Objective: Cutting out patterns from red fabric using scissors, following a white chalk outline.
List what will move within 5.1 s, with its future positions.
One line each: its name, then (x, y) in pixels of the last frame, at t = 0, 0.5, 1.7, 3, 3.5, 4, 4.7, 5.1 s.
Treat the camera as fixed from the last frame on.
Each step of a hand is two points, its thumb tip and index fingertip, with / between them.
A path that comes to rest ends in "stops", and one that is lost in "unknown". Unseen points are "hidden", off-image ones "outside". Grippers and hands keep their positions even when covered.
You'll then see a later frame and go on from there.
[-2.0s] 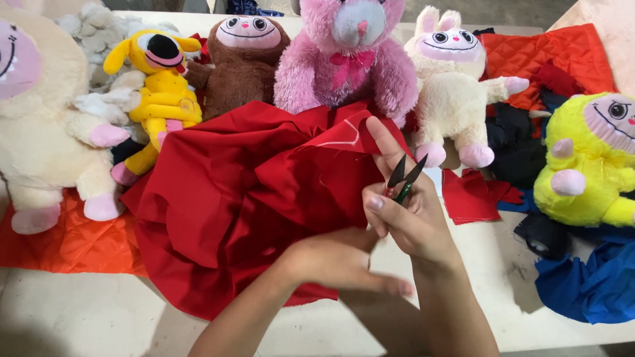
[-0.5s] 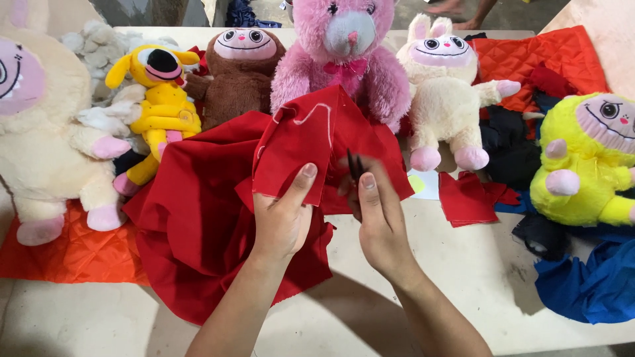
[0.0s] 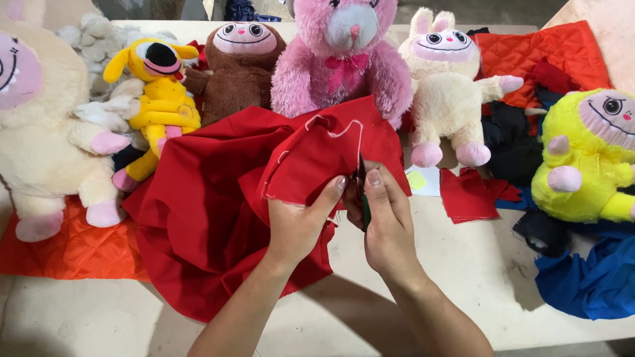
black and green thread snips: (363, 190) (360, 192) (366, 187) (381, 182) (390, 178) (395, 177) stops
left hand: (343, 180)/(330, 153) (343, 179)/(327, 150) (350, 184)/(338, 159) (367, 194)/(348, 161) (375, 199)/(355, 161) (381, 204)/(365, 168) (380, 210)/(366, 173) (366, 204)/(357, 199)
right hand: (375, 172)/(345, 173) (371, 170)/(344, 171) (378, 168)/(360, 192) (395, 171)/(370, 190) (408, 164)/(371, 163) (412, 166)/(378, 151) (415, 161)/(383, 152) (412, 163)/(386, 176)

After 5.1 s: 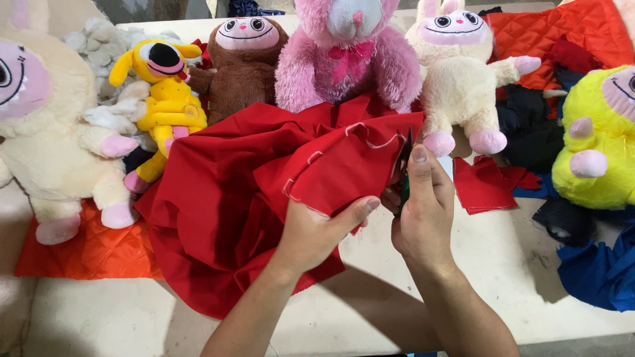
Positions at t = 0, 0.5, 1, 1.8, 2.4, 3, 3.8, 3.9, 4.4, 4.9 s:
large red fabric with chalk outline: (266, 186) (259, 182) (259, 183) (264, 183) (264, 184) (262, 185) (272, 193) (275, 195) (278, 157) (256, 185)
black and green thread snips: (406, 167) (366, 169) (363, 170) (366, 170) (362, 172) (366, 186) (429, 164) (434, 179) (436, 167) (387, 197)
left hand: (376, 198)/(366, 193) (316, 197)/(311, 189) (314, 203)/(307, 195) (314, 208)/(307, 200) (311, 210)/(302, 203) (302, 217)/(295, 208) (250, 177)/(246, 164) (249, 168)/(241, 151) (278, 141)/(309, 141) (320, 165)/(328, 150)
right hand: (423, 153)/(396, 168) (378, 160)/(355, 179) (376, 161)/(358, 186) (380, 163)/(355, 183) (375, 164)/(359, 188) (378, 180)/(371, 203) (434, 179)/(404, 155) (423, 178)/(403, 171) (415, 168)/(414, 155) (390, 205)/(402, 223)

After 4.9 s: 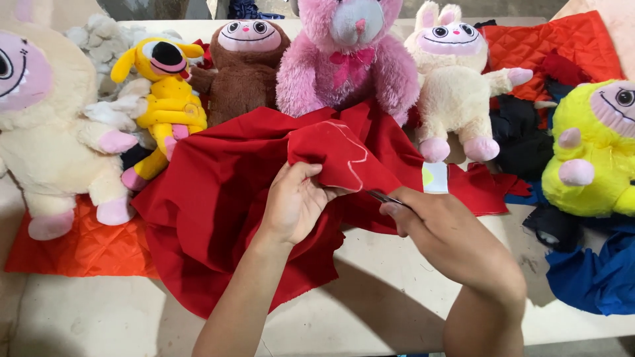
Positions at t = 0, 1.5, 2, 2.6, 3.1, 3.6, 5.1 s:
black and green thread snips: (387, 199) (368, 178) (368, 178) (368, 181) (365, 181) (362, 179) (372, 192)
left hand: (322, 166)/(330, 152) (338, 181)/(316, 152) (339, 180)/(319, 153) (340, 182)/(319, 156) (341, 183)/(323, 159) (339, 184)/(321, 162) (343, 186)/(331, 177)
right hand: (390, 207)/(401, 225) (382, 161)/(377, 207) (380, 162)/(379, 207) (380, 167)/(376, 207) (376, 165)/(371, 208) (376, 164)/(368, 207) (379, 182)/(379, 217)

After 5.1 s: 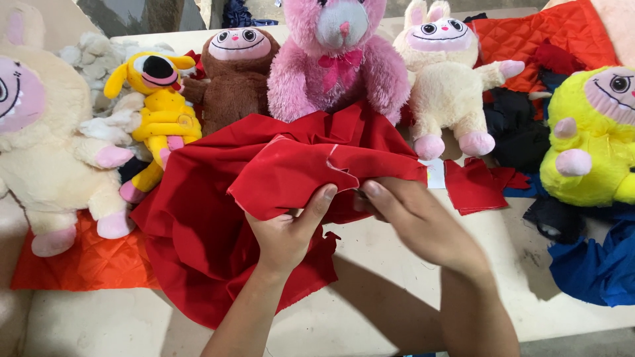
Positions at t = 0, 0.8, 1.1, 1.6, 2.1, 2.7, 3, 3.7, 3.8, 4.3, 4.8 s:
black and green thread snips: (361, 193) (368, 180) (385, 173) (401, 168) (373, 227) (428, 176) (393, 167) (458, 160) (476, 154) (416, 182) (423, 167)
left hand: (331, 190)/(318, 181) (324, 204)/(326, 189) (328, 177)/(333, 182) (344, 218)/(337, 218) (327, 222)/(326, 241) (328, 182)/(335, 172) (334, 190)/(335, 155) (312, 180)/(314, 195) (303, 180)/(323, 220) (324, 191)/(329, 139) (335, 184)/(349, 154)
right hand: (367, 183)/(371, 218) (345, 187)/(329, 143) (353, 181)/(362, 177) (364, 171)/(365, 167) (358, 224)/(321, 198) (393, 165)/(404, 164) (382, 169)/(381, 157) (422, 137)/(427, 145) (442, 135)/(445, 141) (379, 168)/(383, 189) (385, 160)/(383, 154)

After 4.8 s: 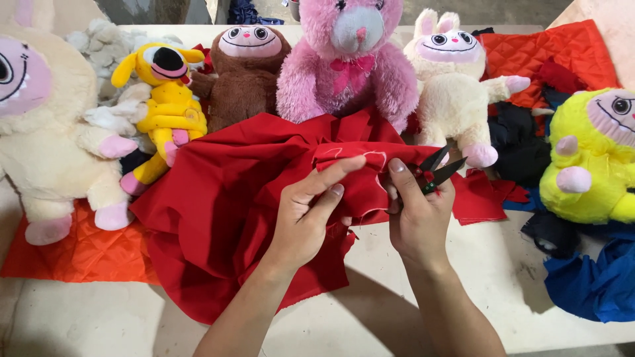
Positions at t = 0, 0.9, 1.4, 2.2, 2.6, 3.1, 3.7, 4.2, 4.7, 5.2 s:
large red fabric with chalk outline: (260, 190) (250, 190) (252, 190) (259, 191) (265, 194) (269, 194) (272, 196) (285, 197) (282, 169) (249, 191)
black and green thread snips: (432, 176) (355, 191) (359, 193) (371, 190) (373, 178) (363, 186) (376, 188) (407, 177) (379, 230) (368, 191)
left hand: (345, 188)/(362, 158) (340, 183)/(314, 140) (345, 187)/(316, 137) (355, 188)/(336, 143) (351, 186)/(345, 156) (350, 187)/(331, 143) (364, 204)/(340, 159) (381, 218)/(367, 171) (341, 227)/(330, 218) (329, 173)/(332, 170)
right hand: (394, 166)/(393, 160) (362, 185)/(349, 219) (369, 180)/(350, 221) (382, 169)/(357, 197) (390, 179)/(365, 199) (374, 181)/(353, 208) (389, 181)/(376, 220) (419, 173)/(385, 185) (393, 216)/(372, 221) (379, 193)/(370, 225)

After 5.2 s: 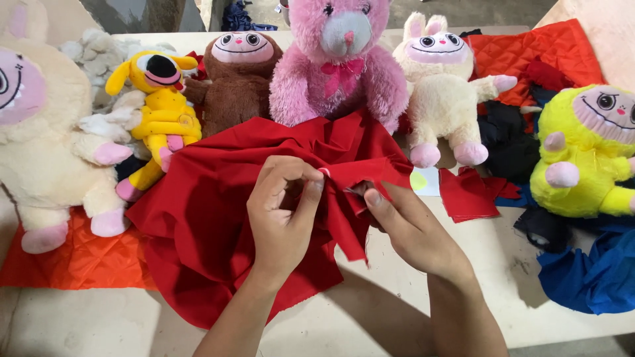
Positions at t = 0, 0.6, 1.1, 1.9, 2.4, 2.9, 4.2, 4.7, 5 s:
large red fabric with chalk outline: (241, 192) (256, 194) (260, 196) (259, 192) (259, 194) (256, 195) (257, 197) (254, 195) (251, 195)
black and green thread snips: (358, 190) (361, 256) (401, 234) (416, 237) (419, 214) (376, 231) (359, 225) (360, 216) (368, 203)
left hand: (319, 173)/(321, 170) (348, 250)/(348, 236) (346, 203)/(338, 224) (332, 223)/(350, 238) (352, 259)/(362, 234) (350, 242)/(358, 227) (346, 228)/(358, 190) (331, 219)/(324, 181) (338, 194)/(331, 198)
right hand: (369, 191)/(361, 223) (354, 283)/(361, 283) (390, 260)/(385, 253) (399, 246)/(397, 250) (415, 238)/(384, 216) (378, 237)/(360, 224) (365, 218)/(359, 224) (367, 212)/(361, 219) (373, 198)/(365, 205)

